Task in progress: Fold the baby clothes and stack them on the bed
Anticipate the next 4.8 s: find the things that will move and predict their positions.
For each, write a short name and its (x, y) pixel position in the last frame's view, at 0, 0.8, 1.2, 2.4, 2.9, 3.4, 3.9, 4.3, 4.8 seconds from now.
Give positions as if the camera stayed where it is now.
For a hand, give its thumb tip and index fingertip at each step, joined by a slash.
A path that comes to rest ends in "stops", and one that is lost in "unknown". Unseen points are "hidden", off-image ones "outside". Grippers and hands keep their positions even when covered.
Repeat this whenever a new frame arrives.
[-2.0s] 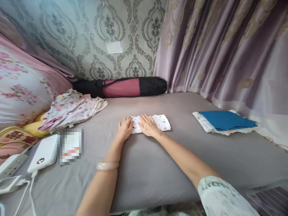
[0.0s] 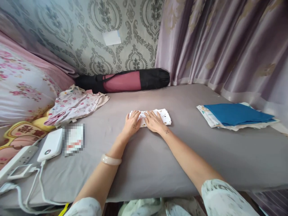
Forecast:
white baby garment with small colorful prints: (149, 118) (149, 118) (149, 118) (149, 119) (149, 118) (153, 110) (149, 122) stops
left hand: (139, 119)/(141, 112) (148, 118)/(147, 113) (147, 118)/(145, 113) (135, 114)/(136, 112) (135, 112)/(135, 108) (129, 111)/(133, 109) (131, 122)/(137, 120) (148, 118)/(148, 114) (148, 119)/(147, 113)
right hand: (146, 118)/(145, 113) (150, 117)/(149, 111) (152, 117)/(152, 111) (161, 112)/(160, 110) (165, 112)/(162, 108) (173, 108)/(166, 108) (168, 119)/(161, 118) (149, 120)/(148, 113) (151, 120)/(149, 113)

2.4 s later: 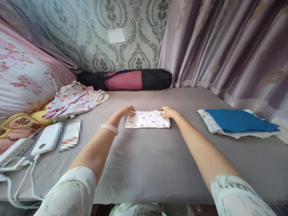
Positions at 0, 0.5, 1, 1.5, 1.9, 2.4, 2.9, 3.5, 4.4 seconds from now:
white baby garment with small colorful prints: (148, 120) (148, 119) (151, 110) (147, 123) stops
left hand: (134, 114)/(135, 112) (134, 111)/(134, 107) (128, 110)/(132, 108) (128, 122)/(135, 120) (146, 119)/(147, 114) (146, 120)/(146, 113) (146, 120)/(143, 114) (143, 118)/(138, 113) (131, 115)/(133, 110)
right hand: (160, 114)/(160, 111) (164, 114)/(162, 109) (173, 110)/(165, 110) (166, 121)/(160, 120) (148, 120)/(147, 114) (149, 121)/(148, 113) (151, 120)/(153, 113) (155, 119)/(159, 113) (153, 117)/(156, 111)

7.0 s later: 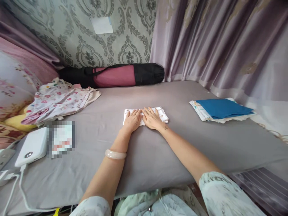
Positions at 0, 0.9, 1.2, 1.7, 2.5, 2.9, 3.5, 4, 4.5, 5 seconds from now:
white baby garment with small colorful prints: (146, 116) (146, 116) (146, 116) (146, 117) (150, 118) (170, 116) (240, 106) (249, 104) (244, 105) (243, 105)
left hand: (141, 115)/(142, 110) (137, 115)/(132, 110) (138, 115)/(133, 110) (127, 114)/(124, 113) (131, 115)/(123, 118) (146, 106)/(141, 108) (203, 102)/(199, 104) (213, 103)/(209, 106) (209, 106)/(205, 109) (201, 105)/(197, 106)
right hand: (144, 115)/(142, 109) (151, 113)/(155, 108) (151, 113)/(155, 108) (162, 111)/(162, 112) (161, 115)/(162, 116) (177, 112)/(177, 112) (239, 100)/(243, 95) (256, 95)/(258, 93) (247, 101)/(249, 99) (247, 103)/(246, 102)

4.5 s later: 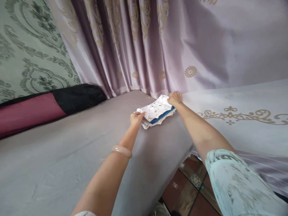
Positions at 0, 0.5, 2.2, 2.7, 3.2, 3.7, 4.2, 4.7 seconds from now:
left hand: (145, 112)/(144, 116) (140, 114)/(139, 115) (120, 131)/(115, 126) (84, 146)/(80, 140) (56, 157)/(57, 157) outside unknown
right hand: (168, 98)/(169, 96) (169, 100)/(169, 99) (148, 108)/(149, 104) unknown

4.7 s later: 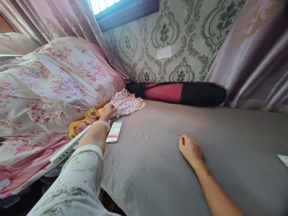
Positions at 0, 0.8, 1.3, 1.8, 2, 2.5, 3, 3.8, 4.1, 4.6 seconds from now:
pink-trimmed long-sleeve baby shirt with hearts: (126, 103) (149, 104) (196, 119) (219, 129) (212, 126) (233, 155) (224, 151) (191, 173) (190, 168) (195, 173)
left hand: (116, 110)/(115, 109) (154, 87)/(153, 83) (209, 101)/(214, 93) (243, 116)/(254, 107) (223, 104)/(219, 98) (202, 114)/(197, 116) (193, 119)/(188, 118) (175, 125)/(173, 129) (174, 120)/(174, 123) (172, 119)/(170, 117)
right hand: (181, 139)/(180, 140) (182, 139)/(180, 141) (201, 126)/(197, 128) (229, 125)/(236, 129) (237, 125)/(243, 127) (273, 134)/(257, 132) (279, 139)/(260, 135) (218, 136)/(225, 143) (222, 131)/(225, 141) (273, 147)/(253, 141)

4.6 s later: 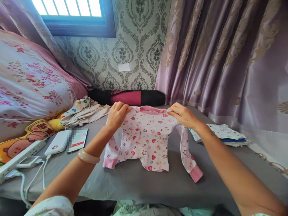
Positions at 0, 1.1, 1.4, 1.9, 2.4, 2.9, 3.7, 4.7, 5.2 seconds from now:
pink-trimmed long-sleeve baby shirt with hearts: (146, 137) (143, 125) (144, 151) (142, 147) (141, 136) (141, 137) (139, 130) (138, 130) (139, 133)
left hand: (131, 109)/(130, 109) (109, 85)/(106, 83) (132, 115)/(130, 116) (133, 119)/(131, 120) (132, 113)/(131, 114) (137, 113)/(136, 115) (114, 127)/(110, 125) (104, 116)/(101, 117) (101, 112)/(98, 112)
right hand: (168, 111)/(166, 113) (186, 89)/(182, 91) (160, 117)/(162, 120) (156, 121)/(158, 121) (152, 114)/(153, 115) (147, 113)/(148, 114) (169, 138)/(171, 136) (184, 114)/(183, 114) (188, 115)/(188, 115)

